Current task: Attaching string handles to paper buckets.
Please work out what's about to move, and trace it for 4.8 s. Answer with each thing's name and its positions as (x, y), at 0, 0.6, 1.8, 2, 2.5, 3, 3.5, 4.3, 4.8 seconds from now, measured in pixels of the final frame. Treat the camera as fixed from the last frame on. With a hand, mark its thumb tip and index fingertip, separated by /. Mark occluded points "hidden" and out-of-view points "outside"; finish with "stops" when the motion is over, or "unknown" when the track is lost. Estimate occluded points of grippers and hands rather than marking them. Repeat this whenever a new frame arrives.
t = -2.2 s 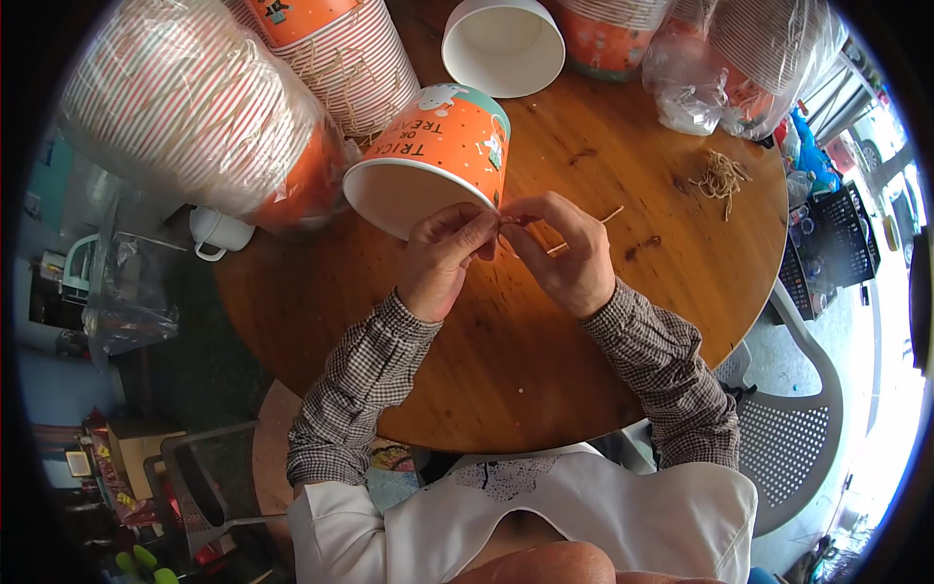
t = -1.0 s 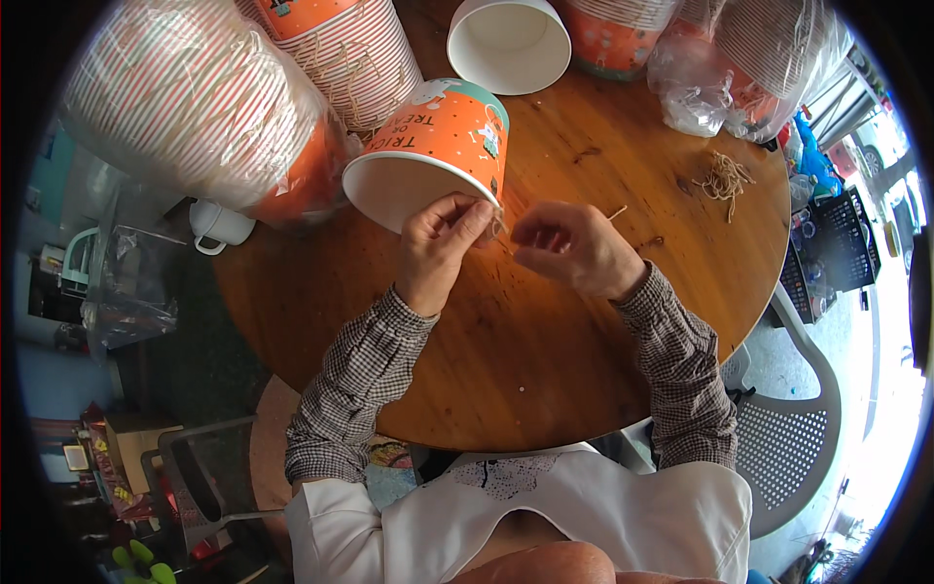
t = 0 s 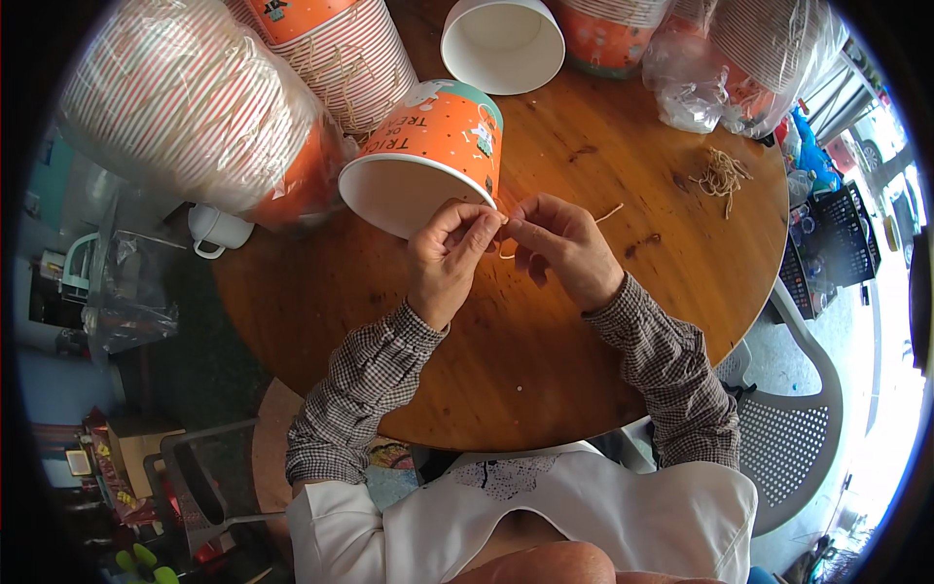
orange Halloween paper bucket: (428, 159) (423, 158) (457, 167) (453, 166) (440, 163) (518, 149) (551, 195) (556, 188) (511, 175)
piece of tan twine: (509, 255) (513, 223) (526, 224) (536, 208) (553, 236) (577, 257) (584, 229) (610, 139) (565, 169)
left hand: (494, 214)/(501, 216) (487, 213)/(488, 213) (511, 227)/(524, 205) (524, 222)/(529, 204) (522, 202)/(521, 192) (493, 237)/(489, 228) (514, 243)/(528, 232) (542, 255)/(535, 256) (405, 171)/(417, 154)
right hand: (516, 219)/(516, 230) (529, 216)/(527, 221) (526, 238)/(527, 238) (539, 220)/(538, 212) (530, 164)/(522, 149) (602, 247)/(594, 245) (629, 234)/(637, 223) (628, 128)/(646, 111) (700, 178)/(705, 185)

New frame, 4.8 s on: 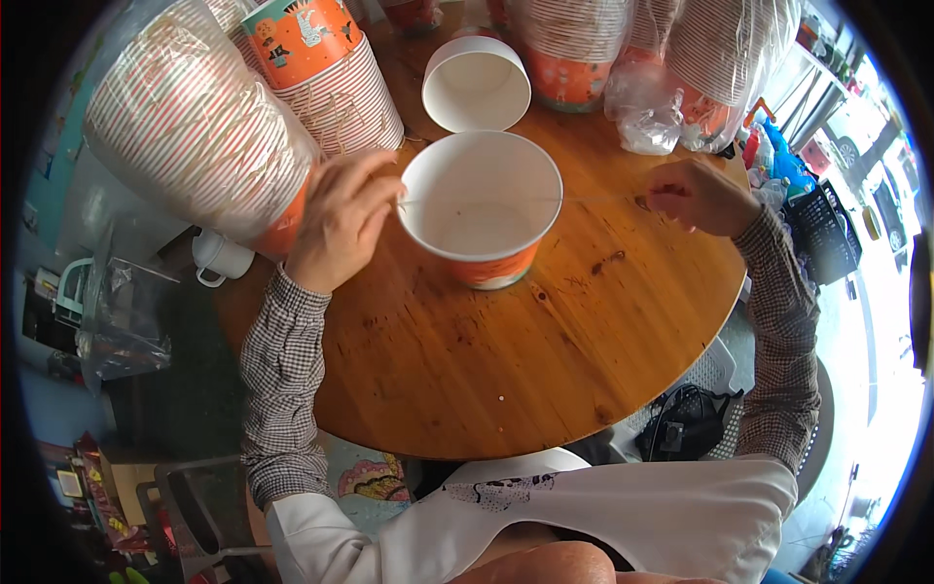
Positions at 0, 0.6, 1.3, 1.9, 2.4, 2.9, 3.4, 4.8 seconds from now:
orange Halloween paper bucket: (482, 207) (457, 202) (457, 202) (457, 202) (460, 197) (465, 204) (457, 210) (464, 197)
piece of tan twine: (525, 199) (467, 228) (498, 271) (535, 234) (556, 119) (521, 153) (514, 164) (504, 217)
left hand: (392, 207)/(401, 192) (476, 282)/(538, 310) (515, 321)/(506, 324) (513, 298)/(506, 297) (516, 244)/(507, 209) (464, 224)/(463, 184) (443, 255)/(455, 199) (492, 248)/(493, 219)
right hand: (649, 194)/(656, 199) (542, 221)/(530, 243) (569, 280)/(554, 260) (541, 309)/(542, 292) (615, 121)/(610, 125) (531, 194)/(526, 190) (519, 224)/(523, 220) (501, 320)/(497, 309)

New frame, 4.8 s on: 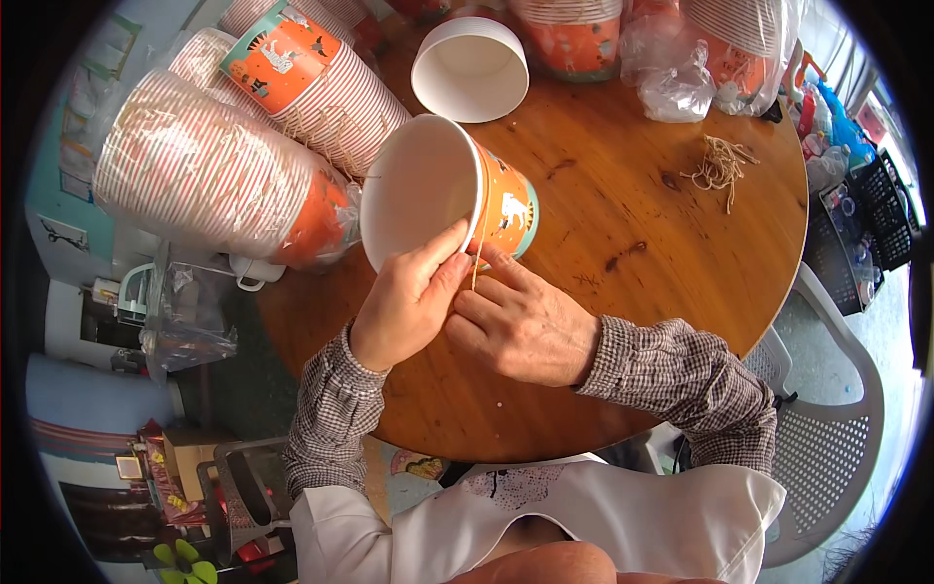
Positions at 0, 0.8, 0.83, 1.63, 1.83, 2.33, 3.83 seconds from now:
orange Halloween paper bucket: (448, 199) (431, 177) (431, 175) (434, 211) (438, 211) (437, 211) (428, 207)
piece of tan twine: (483, 219) (511, 207) (514, 205) (508, 188) stops
left hand: (464, 257)/(469, 223) (456, 255)/(479, 225) (453, 253)/(475, 225) (452, 228)/(459, 194) (456, 229)/(462, 188) (456, 227)/(460, 174) (482, 225)/(472, 222)
right hand: (485, 330)/(476, 320) (502, 296)/(494, 282) (502, 290)/(496, 277) (506, 226)/(511, 222) (506, 227)/(513, 219) (508, 224)/(513, 216) (507, 239)/(514, 237)

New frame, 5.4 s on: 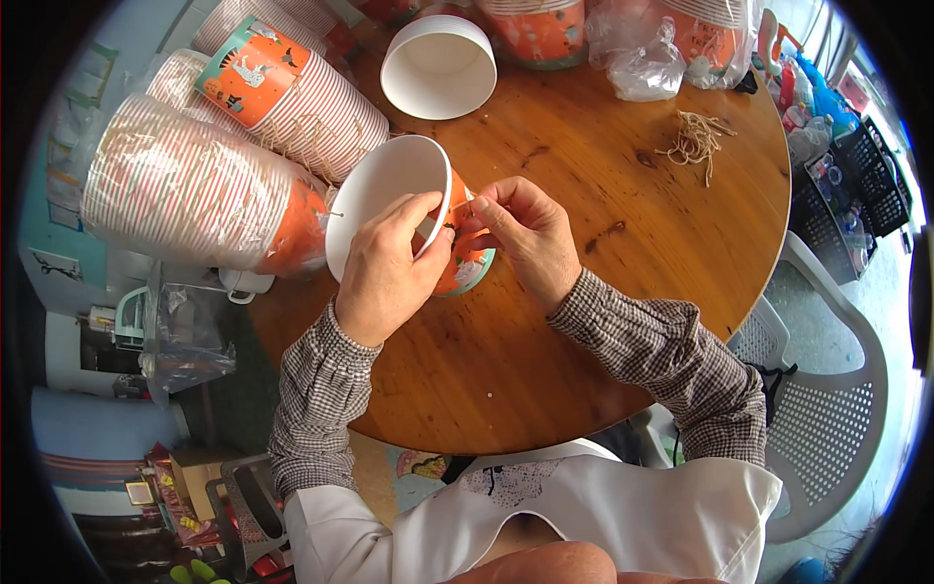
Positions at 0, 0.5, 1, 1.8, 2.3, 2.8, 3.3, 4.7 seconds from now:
orange Halloween paper bucket: (409, 216) (408, 219) (428, 196) (399, 206) (399, 206) (357, 155) (360, 157) (359, 171)
piece of tan twine: (468, 199) (469, 200) (501, 116) (402, 211) (385, 175) (379, 149) (379, 154) (380, 168)
left hand: (449, 230)/(443, 199) (451, 235)/(447, 202) (442, 257)/(438, 250) (389, 204)/(383, 195) (391, 187)/(388, 169) (389, 165)/(398, 165) (377, 160)/(395, 161) (371, 171)/(385, 168)
right hand: (483, 194)/(480, 205) (471, 216)/(473, 218) (503, 165)/(505, 136) (409, 230)/(409, 207) (386, 180)/(383, 167) (402, 154)/(378, 142) (408, 143)/(410, 131) (384, 177)/(380, 167)

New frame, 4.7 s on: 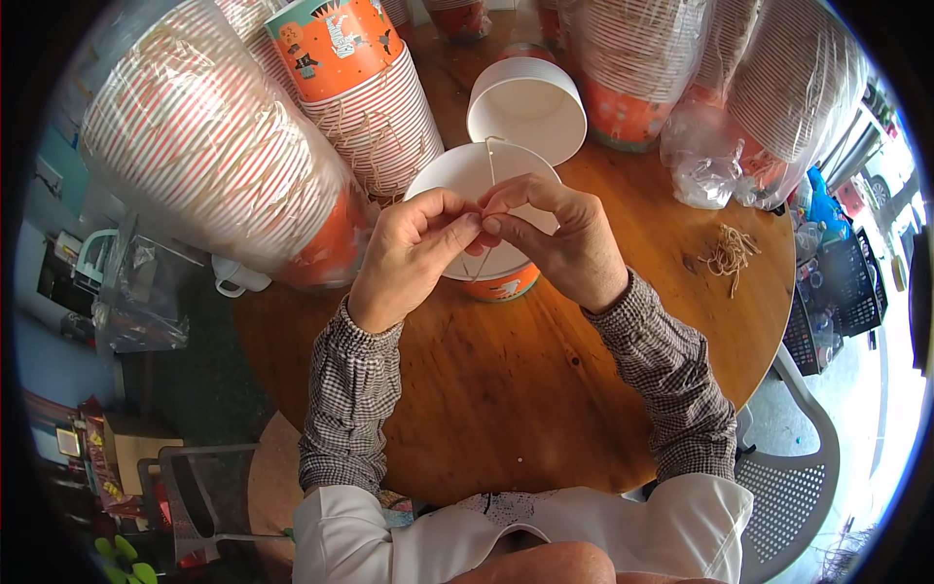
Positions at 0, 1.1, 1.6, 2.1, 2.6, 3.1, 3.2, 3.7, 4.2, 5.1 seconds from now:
orange Halloween paper bucket: (485, 219) (495, 218) (504, 228) (511, 229) (512, 232) (524, 226) (523, 227) (509, 232) (508, 233) (514, 244)
left hand: (479, 216)/(487, 216) (490, 226)/(502, 217) (482, 215)/(492, 218) (477, 210)/(480, 201) (476, 214)/(480, 205) (460, 208)/(480, 209) (467, 213)/(484, 213) (464, 223)/(458, 216) (464, 221)/(464, 212) (489, 233)/(490, 223)
right hand: (494, 229)/(492, 216) (503, 221)/(505, 210) (502, 218)/(499, 210) (500, 223)/(505, 212) (503, 222)/(507, 211) (501, 227)/(496, 207) (502, 226)/(497, 211) (510, 226)/(509, 218) (515, 232)/(514, 223) (515, 233)/(509, 221)

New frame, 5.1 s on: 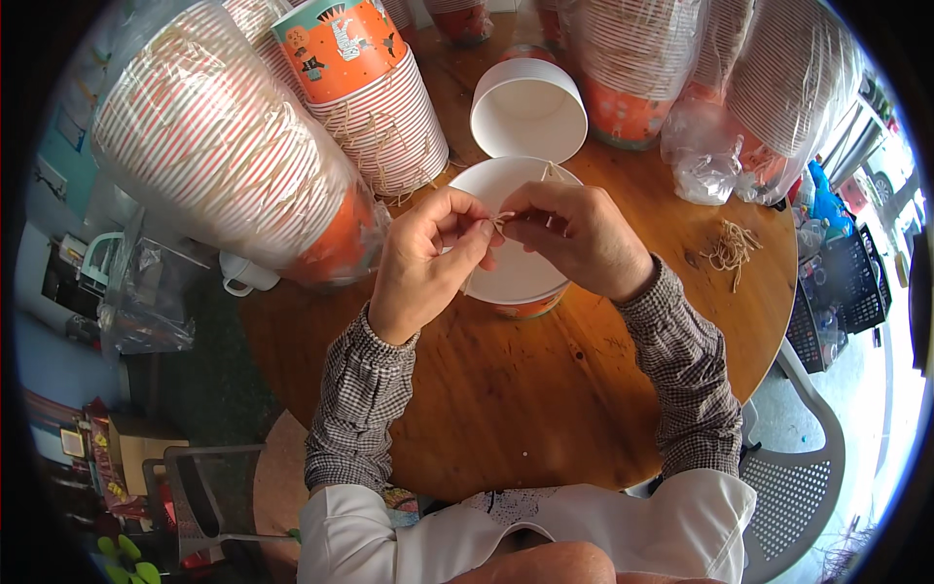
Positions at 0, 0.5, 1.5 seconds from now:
piece of tan twine: (501, 220) (499, 219) (553, 262)
left hand: (491, 228)/(492, 218) (494, 227)/(492, 224) (456, 294)/(456, 285)
right hand: (516, 228)/(510, 216) (518, 221)/(520, 212) (598, 242)/(593, 231)

